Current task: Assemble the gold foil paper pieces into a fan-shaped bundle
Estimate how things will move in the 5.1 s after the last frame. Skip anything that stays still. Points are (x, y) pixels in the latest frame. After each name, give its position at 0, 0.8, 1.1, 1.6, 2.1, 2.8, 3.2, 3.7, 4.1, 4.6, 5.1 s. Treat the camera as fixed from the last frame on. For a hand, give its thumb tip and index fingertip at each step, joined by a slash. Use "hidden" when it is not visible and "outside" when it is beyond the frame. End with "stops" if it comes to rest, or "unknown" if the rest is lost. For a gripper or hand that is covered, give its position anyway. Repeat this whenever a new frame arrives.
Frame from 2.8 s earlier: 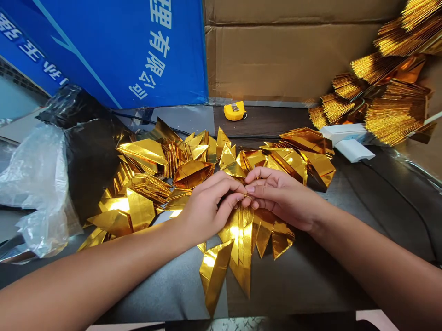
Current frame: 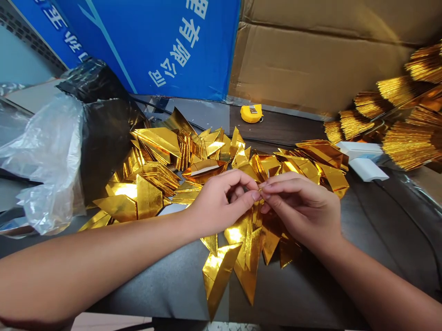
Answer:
thin yellow rubber band: (261, 193) (258, 197) (262, 194) (263, 194) (264, 201) (268, 207) stops
left hand: (262, 195)/(256, 194) (262, 199)/(251, 199) (267, 197)/(258, 201) (273, 193)/(259, 199) (276, 195)/(263, 198) (269, 203)/(264, 200) (276, 206)/(262, 200) (269, 206)/(261, 201) (266, 206)/(261, 202) (266, 205)/(260, 200) (268, 205)/(264, 200)
right hand: (264, 194)/(261, 194) (261, 195)/(273, 168) (264, 193)/(268, 183) (268, 192)/(275, 188) (269, 198)/(278, 200) (271, 204)/(283, 204) (269, 202)/(280, 198) (267, 200)/(263, 199) (267, 199)/(268, 202) (264, 196)/(267, 201) (264, 196)/(269, 199)

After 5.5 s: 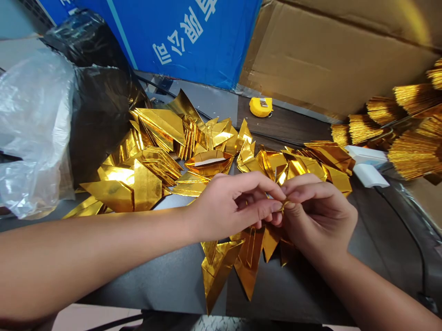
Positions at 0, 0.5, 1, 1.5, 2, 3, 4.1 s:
thin yellow rubber band: (284, 205) (281, 208) (283, 212) (285, 206) (278, 196) (273, 190) (272, 190)
left hand: (282, 206)/(281, 202) (279, 217)/(277, 208) (280, 224)/(272, 215) (286, 226)/(277, 205) (282, 210)/(271, 199) (277, 182)/(260, 190) (278, 189)/(262, 195)
right hand: (280, 196)/(287, 202) (273, 197)/(284, 208) (270, 204)/(288, 216) (276, 198)/(283, 206) (275, 194)/(280, 195) (284, 188)/(281, 189) (275, 190)/(272, 190)

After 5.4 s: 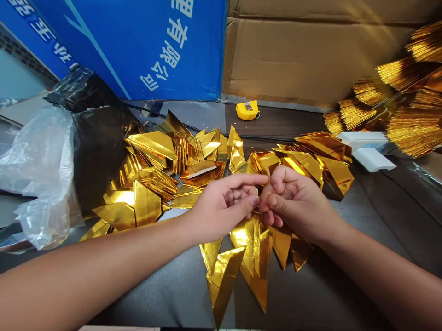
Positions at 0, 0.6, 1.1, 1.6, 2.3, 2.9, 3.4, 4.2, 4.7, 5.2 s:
thin yellow rubber band: (259, 204) (265, 200) (264, 202) (260, 198) (256, 192) (257, 200) (261, 201) (260, 195) (258, 192) (254, 199)
left hand: (265, 199)/(268, 185) (267, 204)/(272, 200) (267, 205)/(266, 204) (271, 196)/(255, 196) (266, 190)/(252, 193) (266, 197)/(256, 202) (268, 198)/(259, 200) (258, 194)/(262, 190) (249, 192)/(256, 192) (244, 191)/(249, 199)
right hand: (264, 195)/(278, 192) (263, 198)/(275, 191) (262, 201)/(274, 193) (259, 204)/(269, 198) (260, 191)/(261, 196) (252, 207)/(256, 211) (252, 214)/(254, 215) (263, 193)/(262, 197) (262, 194)/(259, 197) (256, 195)/(255, 200)

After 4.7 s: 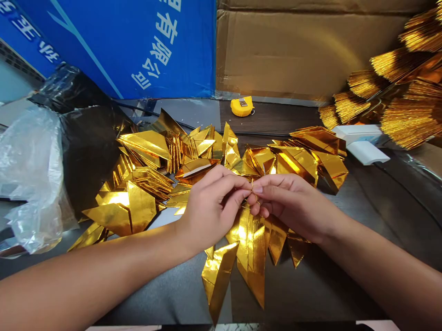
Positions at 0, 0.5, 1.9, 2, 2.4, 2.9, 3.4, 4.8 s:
thin yellow rubber band: (251, 188) (247, 196) (250, 188) (250, 188) (255, 192) (252, 189) (257, 195) (261, 203)
left hand: (243, 189)/(250, 189) (237, 188)/(243, 196) (234, 193)/(244, 202) (233, 195)/(245, 202) (236, 198)/(255, 204) (250, 189)/(251, 186) (265, 199)/(252, 194) (277, 217)/(254, 205)
right hand: (254, 191)/(253, 194) (248, 192)/(248, 197) (247, 188)/(249, 189) (247, 189)/(249, 190) (247, 191)/(250, 192) (253, 191)/(259, 189) (257, 200)/(266, 194) (268, 206)/(275, 199)

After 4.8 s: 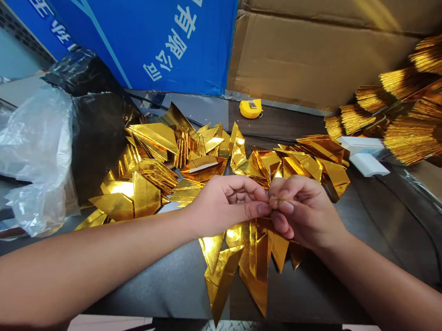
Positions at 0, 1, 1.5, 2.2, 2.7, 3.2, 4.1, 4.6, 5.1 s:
thin yellow rubber band: (271, 203) (266, 199) (269, 201) (267, 209) (266, 213) (264, 213) (278, 205) (266, 188) (269, 177)
left hand: (289, 217)/(262, 205) (277, 218)/(257, 205) (282, 198)/(264, 198) (284, 222)/(262, 206) (273, 229)/(261, 210) (263, 221)/(256, 209) (247, 177)/(244, 181) (247, 192)/(250, 174) (262, 190)/(254, 178)
right hand: (279, 206)/(288, 200) (266, 201)/(263, 202) (271, 209)/(269, 202) (270, 212)/(263, 212) (267, 215)/(261, 220) (265, 211)/(264, 219) (274, 197)/(276, 198) (263, 185)/(266, 184) (271, 178)/(264, 171)

